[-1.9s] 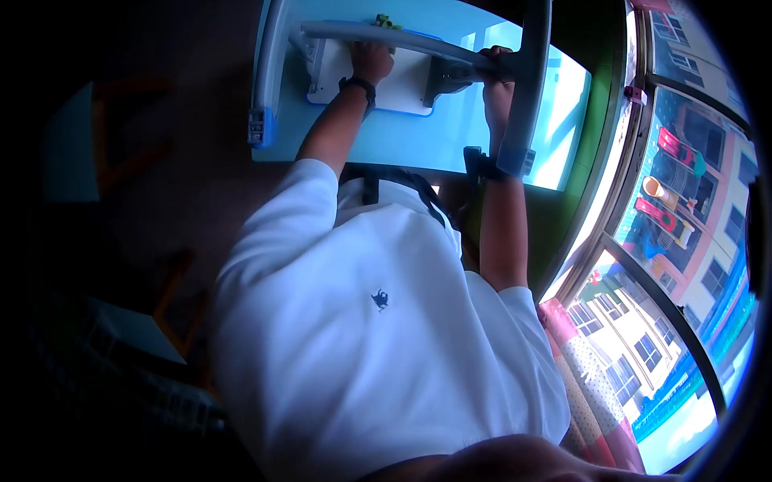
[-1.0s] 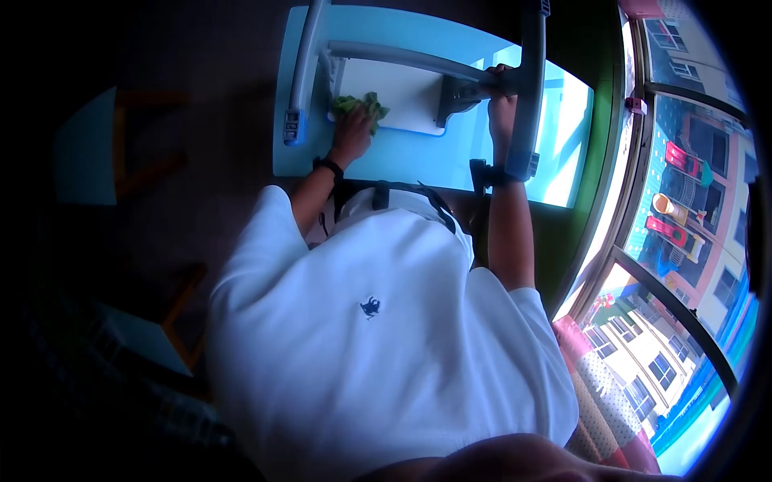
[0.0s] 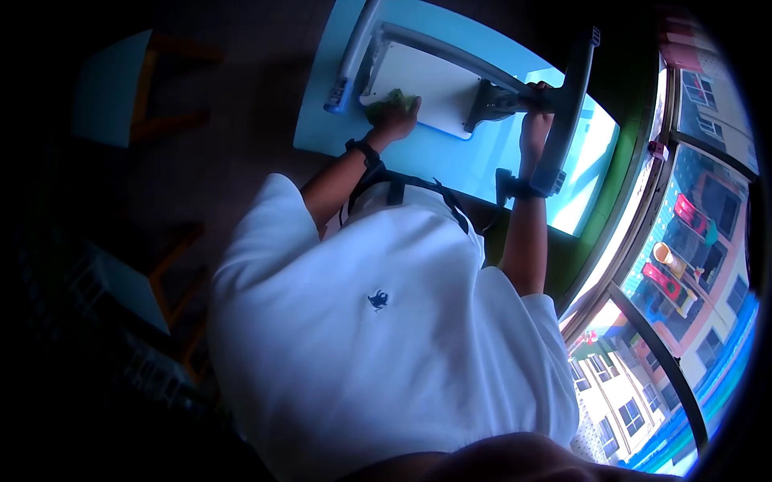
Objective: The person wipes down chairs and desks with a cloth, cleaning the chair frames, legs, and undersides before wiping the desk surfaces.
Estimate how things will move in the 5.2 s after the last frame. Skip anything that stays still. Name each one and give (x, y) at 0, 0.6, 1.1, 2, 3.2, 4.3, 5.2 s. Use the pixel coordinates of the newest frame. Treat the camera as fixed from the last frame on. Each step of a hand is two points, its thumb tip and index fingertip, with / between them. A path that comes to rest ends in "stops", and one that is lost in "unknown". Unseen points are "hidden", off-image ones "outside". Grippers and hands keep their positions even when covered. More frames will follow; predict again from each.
green cleaning cloth: (388, 105) (425, 63) (433, 133) (430, 127) (370, 135) (357, 124) (339, 36)
left hand: (420, 102)/(403, 91) (443, 77)/(443, 57) (428, 143)/(443, 139) (427, 140)/(435, 132) (371, 141)/(369, 128) (356, 120)/(352, 108) (333, 19)/(343, 4)
right hand: (529, 92)/(531, 85) (526, 94)/(529, 89) (526, 94)/(527, 89) (527, 95)/(528, 91) (472, 152)/(474, 144) (441, 143)/(449, 132) (473, 131)/(472, 129)

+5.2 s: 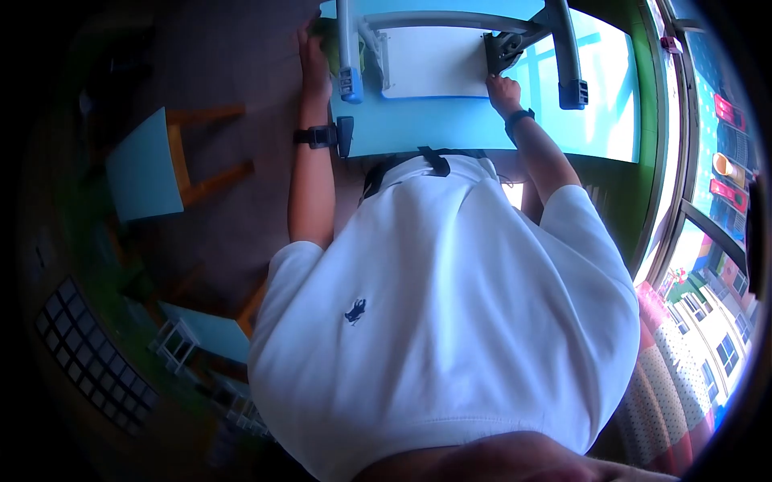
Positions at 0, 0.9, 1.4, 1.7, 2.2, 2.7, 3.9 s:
green cleaning cloth: (330, 43) (322, 33) (336, 30) outside outside outside (337, 47)
left hand: (317, 32)/(321, 17) (298, 20)/(291, 9) (341, 37)/(335, 30) (298, 13)/outside (360, 8)/outside outside (326, 5)/outside

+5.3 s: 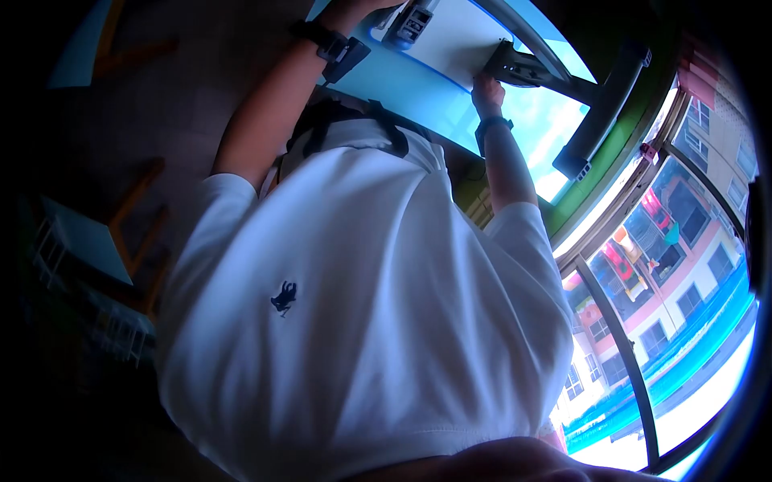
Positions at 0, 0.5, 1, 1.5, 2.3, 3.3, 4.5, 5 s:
green cleaning cloth: hidden hidden outside outside (445, 12) (488, 2) outside (461, 61)
left hand: outside outside (470, 14)/outside outside (429, 41)/outside outside outside (339, 33)/outside
right hand: (480, 81)/(479, 83) (480, 85)/(478, 87) (482, 86)/(479, 84) (484, 87)/(482, 85) (453, 40)/(446, 23) (495, 11)/outside outside (453, 58)/(445, 55)

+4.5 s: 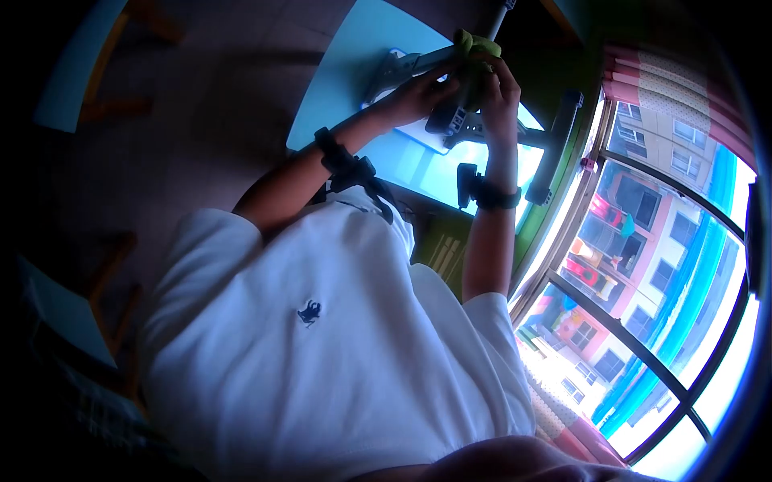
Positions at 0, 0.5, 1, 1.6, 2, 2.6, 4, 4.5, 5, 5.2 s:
green cleaning cloth: (476, 52) (462, 135) (388, 84) (420, 41) (452, 39) (419, 48) (381, 77) (426, 61) (429, 63) (435, 70)
left hand: (455, 89)/(457, 61) (355, 111)/(366, 78) (378, 79)/(383, 66) (411, 67)/(423, 46) (443, 70)/(469, 33) (412, 75)/(427, 39) (396, 82)/(398, 78) (425, 74)/(443, 44) (433, 73)/(448, 49) (429, 69)/(443, 48)
right hand: (489, 71)/(473, 57) (458, 133)/(450, 131) (458, 123)/(477, 102) (483, 55)/(480, 62) (484, 62)/(481, 65) (482, 64)/(482, 66) (480, 63)/(480, 74) (478, 65)/(482, 70) (486, 61)/(484, 69) (489, 57)/(487, 66)

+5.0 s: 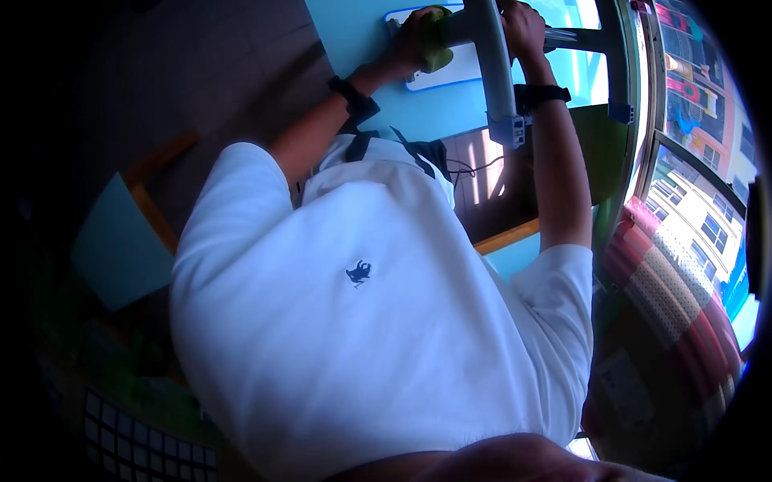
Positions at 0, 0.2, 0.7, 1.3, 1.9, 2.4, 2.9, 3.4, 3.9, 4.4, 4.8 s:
green cleaning cloth: (434, 39) (446, 41) (444, 55) (462, 72) (449, 59) (435, 54) (335, 128) (244, 250) (196, 323) (172, 276) (167, 264)
left hand: (446, 42)/(440, 12) (440, 42)/(434, 13) (446, 38)/(442, 17) (514, 49)/(517, 49) (466, 47)/(456, 36) (448, 60)/(426, 43) (348, 130)/(324, 115) (251, 257)/(227, 242) (201, 335)/(183, 333) (201, 413)/(195, 418) (203, 416)/(197, 420)
right hand: (490, 1)/(492, 4) outside (484, 8)/(484, 1) (487, 12)/(489, 12) (479, 2)/outside (495, 22)/(497, 15) (534, 70)/(532, 66) (321, 214)/(304, 200) (194, 311)/(191, 315) (171, 279)/(166, 270) (177, 267)/(154, 257)

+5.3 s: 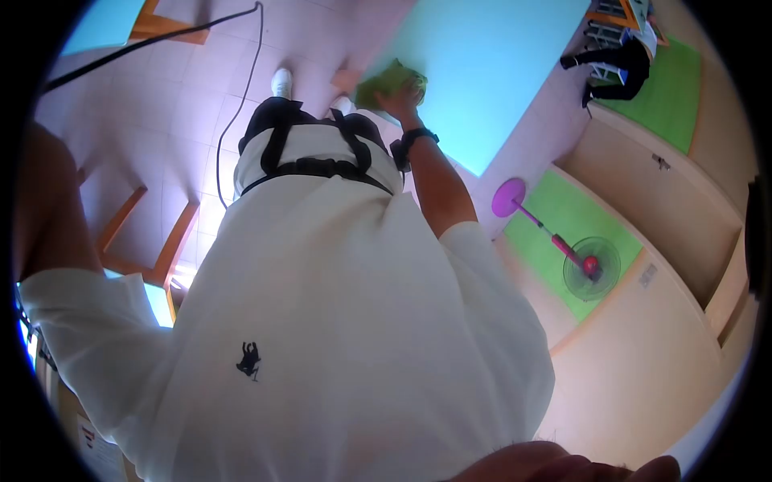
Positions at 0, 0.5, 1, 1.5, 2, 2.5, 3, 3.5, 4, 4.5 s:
green cleaning cloth: (391, 86) (418, 89) (466, 122) (360, 57) (420, 107) (387, 107) (355, 73) (380, 45) (415, 26) (397, 37)
left hand: outside (528, 3)/(579, 2) (400, 74)/(413, 65) (324, 89)/(341, 70) (390, 129)/(401, 120) (349, 122)/(358, 114) (311, 76)/(333, 70) (357, 21)/(374, 25) (383, 14)/(425, 28) (375, 17)/(420, 35)
right hand: (370, 96)/(414, 80) (382, 99)/(424, 82) (456, 128)/(484, 126) (343, 78)/(360, 49) (424, 115)/(436, 107) (365, 106)/(398, 113) (340, 78)/(371, 83) (378, 39)/(400, 46) (387, 36)/(412, 41) (362, 1)/(383, 25)

